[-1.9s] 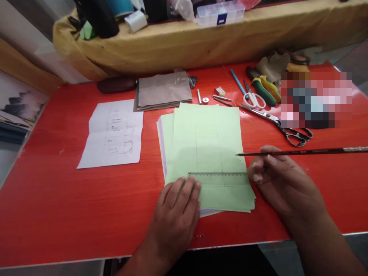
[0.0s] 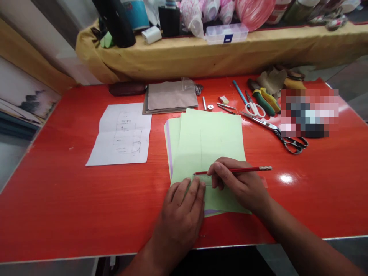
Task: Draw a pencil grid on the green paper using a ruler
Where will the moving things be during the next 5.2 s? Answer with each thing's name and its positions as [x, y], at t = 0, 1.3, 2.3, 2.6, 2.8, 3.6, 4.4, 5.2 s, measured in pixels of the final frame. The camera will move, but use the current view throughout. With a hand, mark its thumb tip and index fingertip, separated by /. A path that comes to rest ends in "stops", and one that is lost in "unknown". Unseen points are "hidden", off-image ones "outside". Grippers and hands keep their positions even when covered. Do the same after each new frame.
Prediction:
red pencil: [233, 170] [232, 175] [233, 174] [236, 175] [241, 174] [250, 172] [244, 173] [312, 180]
clear ruler: [208, 180] [208, 181] [208, 180] [210, 180] [213, 180] [220, 180] [216, 180] [234, 182]
right hand: [213, 162]/[209, 177] [212, 166]/[210, 181] [212, 167]/[211, 181] [215, 167]/[213, 180] [219, 165]/[217, 180] [227, 161]/[223, 179] [222, 164]/[218, 179] [298, 163]/[284, 174]

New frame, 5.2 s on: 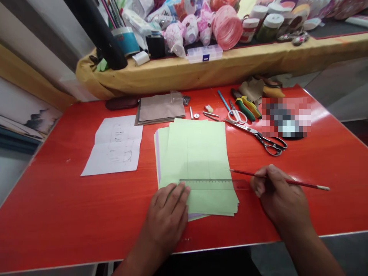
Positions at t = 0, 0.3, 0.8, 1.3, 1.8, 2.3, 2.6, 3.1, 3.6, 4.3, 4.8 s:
red pencil: [278, 179] [276, 181] [280, 182] [280, 183] [280, 183] [279, 183] [279, 183] [278, 183] [275, 184] [278, 185] [288, 189]
clear ruler: [214, 185] [216, 184] [218, 182] [216, 182] [216, 182] [216, 182] [216, 182] [216, 182] [215, 182] [217, 183] [230, 183]
left hand: [183, 204]/[191, 187] [189, 203]/[195, 186] [208, 206]/[206, 187] [213, 208]/[212, 189] [212, 207]/[212, 188] [212, 207]/[213, 188] [211, 207]/[213, 188] [212, 208]/[212, 189] [212, 208]/[213, 189] [209, 208]/[209, 193] [229, 214]/[226, 194]
right hand: [266, 164]/[256, 175] [262, 167]/[250, 177] [264, 168]/[252, 179] [262, 168]/[251, 180] [261, 169]/[250, 180] [261, 168]/[250, 180] [259, 168]/[250, 180] [259, 169]/[249, 180] [257, 169]/[247, 181] [259, 170]/[248, 181] [261, 175]/[251, 180]

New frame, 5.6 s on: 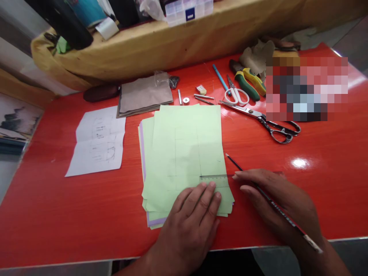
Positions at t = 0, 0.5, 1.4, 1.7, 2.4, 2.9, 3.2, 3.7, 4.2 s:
red pencil: [272, 202] [266, 199] [240, 151] [232, 133] [237, 121] [262, 112] [258, 114] stops
clear ruler: [230, 181] [230, 181] [230, 182] [229, 178] [228, 166] [241, 175] stops
stack of green and purple paper: [186, 158] [186, 158] [186, 158] [183, 157] [182, 148] [185, 151] [187, 165] stops
small eraser: [201, 90] [201, 90] [201, 90] [201, 90] [201, 90] [201, 90] [201, 90] [201, 90] [216, 87]
left hand: [216, 216]/[222, 195] [214, 213]/[216, 190] [209, 210]/[217, 191] [208, 204]/[216, 188] [205, 194]/[214, 179] [185, 136]/[182, 118] [186, 150]/[183, 130] [191, 100]/[184, 89] [214, 94]/[209, 85]
right hand: [243, 184]/[235, 177] [241, 183]/[233, 177] [217, 147]/[212, 150] [210, 129]/[207, 137] [220, 114]/[215, 125] [245, 102]/[235, 111] [239, 105]/[229, 115] [245, 101]/[233, 113] [241, 102]/[230, 114]

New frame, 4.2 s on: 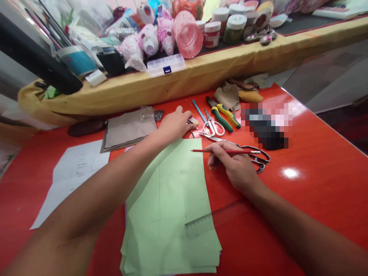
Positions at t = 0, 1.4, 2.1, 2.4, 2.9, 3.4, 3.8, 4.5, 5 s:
clear ruler: [214, 220] [214, 220] [214, 220] [214, 220] [214, 220] [214, 220] [214, 220] [198, 209] [199, 207]
stack of green and purple paper: [170, 200] [170, 202] [171, 202] [171, 202] [173, 184] [172, 185] [170, 185] [169, 184] [169, 182]
small eraser: [194, 122] [201, 114] stops
left hand: [195, 126]/[190, 118] [166, 149]/[161, 138] [166, 148]/[162, 138] [166, 144]/[164, 137] [167, 135]/[165, 128] unknown
right hand: [211, 144]/[205, 152] [207, 147]/[203, 155] [214, 142]/[207, 149] [218, 139]/[210, 148] [218, 139]/[209, 148] [217, 141]/[209, 149] [216, 142]/[208, 149] stops

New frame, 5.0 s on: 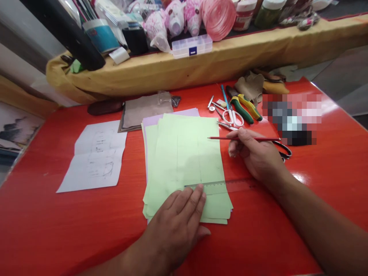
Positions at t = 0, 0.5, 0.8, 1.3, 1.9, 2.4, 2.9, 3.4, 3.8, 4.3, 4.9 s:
red pencil: [244, 139] [245, 139] [245, 139] [251, 160] [278, 182] [271, 180] [272, 179] stops
clear ruler: [221, 188] [225, 187] [225, 187] [222, 187] [225, 187] [229, 189] [233, 186] stops
left hand: [211, 226]/[206, 194] [212, 225]/[211, 197] [213, 225]/[210, 196] [212, 225]/[212, 197] [210, 222]/[209, 197] [210, 222]/[211, 197] [210, 222]/[214, 196] [208, 220]/[210, 195] stops
right hand: [238, 129]/[228, 137] [238, 129]/[228, 137] [238, 129]/[228, 138] [237, 145]/[225, 153] [267, 167]/[249, 173] [256, 165]/[241, 173] unknown

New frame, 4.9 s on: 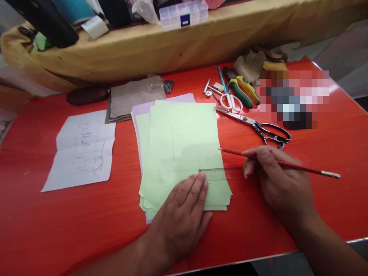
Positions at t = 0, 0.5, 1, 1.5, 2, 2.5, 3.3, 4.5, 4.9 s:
red pencil: [278, 163] [278, 162] [278, 162] [276, 163] [277, 163] [277, 162] [278, 163] [249, 152] [246, 157]
clear ruler: [233, 173] [233, 174] [233, 174] [233, 174] [232, 174] [232, 174] [232, 174] [223, 174] [220, 174]
right hand: [260, 147]/[245, 156] [259, 147]/[244, 155] [260, 147]/[245, 156] [258, 148]/[242, 157] [257, 147]/[242, 158] [256, 147]/[241, 158] [256, 146]/[241, 157] [227, 144]/[222, 164] [222, 148]/[220, 168]

